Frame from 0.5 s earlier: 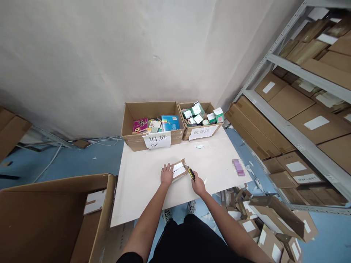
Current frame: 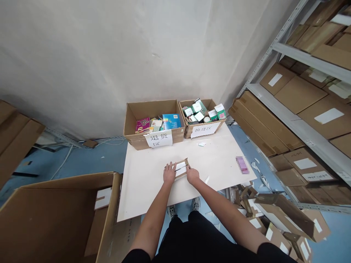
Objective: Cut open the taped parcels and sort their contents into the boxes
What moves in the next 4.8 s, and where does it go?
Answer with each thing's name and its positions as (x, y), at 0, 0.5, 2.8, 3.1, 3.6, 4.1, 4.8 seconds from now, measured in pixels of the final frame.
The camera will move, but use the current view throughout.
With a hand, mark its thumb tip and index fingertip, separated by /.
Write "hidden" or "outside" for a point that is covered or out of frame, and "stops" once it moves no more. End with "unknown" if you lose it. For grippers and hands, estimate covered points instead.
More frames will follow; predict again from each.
yellow and black utility knife: (189, 169) (191, 172) (187, 174) (191, 167) (186, 171) (179, 161) (188, 173)
left hand: (174, 172)/(175, 163) (175, 174)/(178, 165) (173, 177)/(173, 178) (174, 173)/(173, 172) (180, 173)/(174, 161) stops
right hand: (187, 176)/(187, 165) (191, 180)/(190, 170) (185, 172)/(185, 174) (186, 167)/(186, 167) (182, 169)/(184, 171) (178, 163)/(178, 159) (187, 179)/(186, 173)

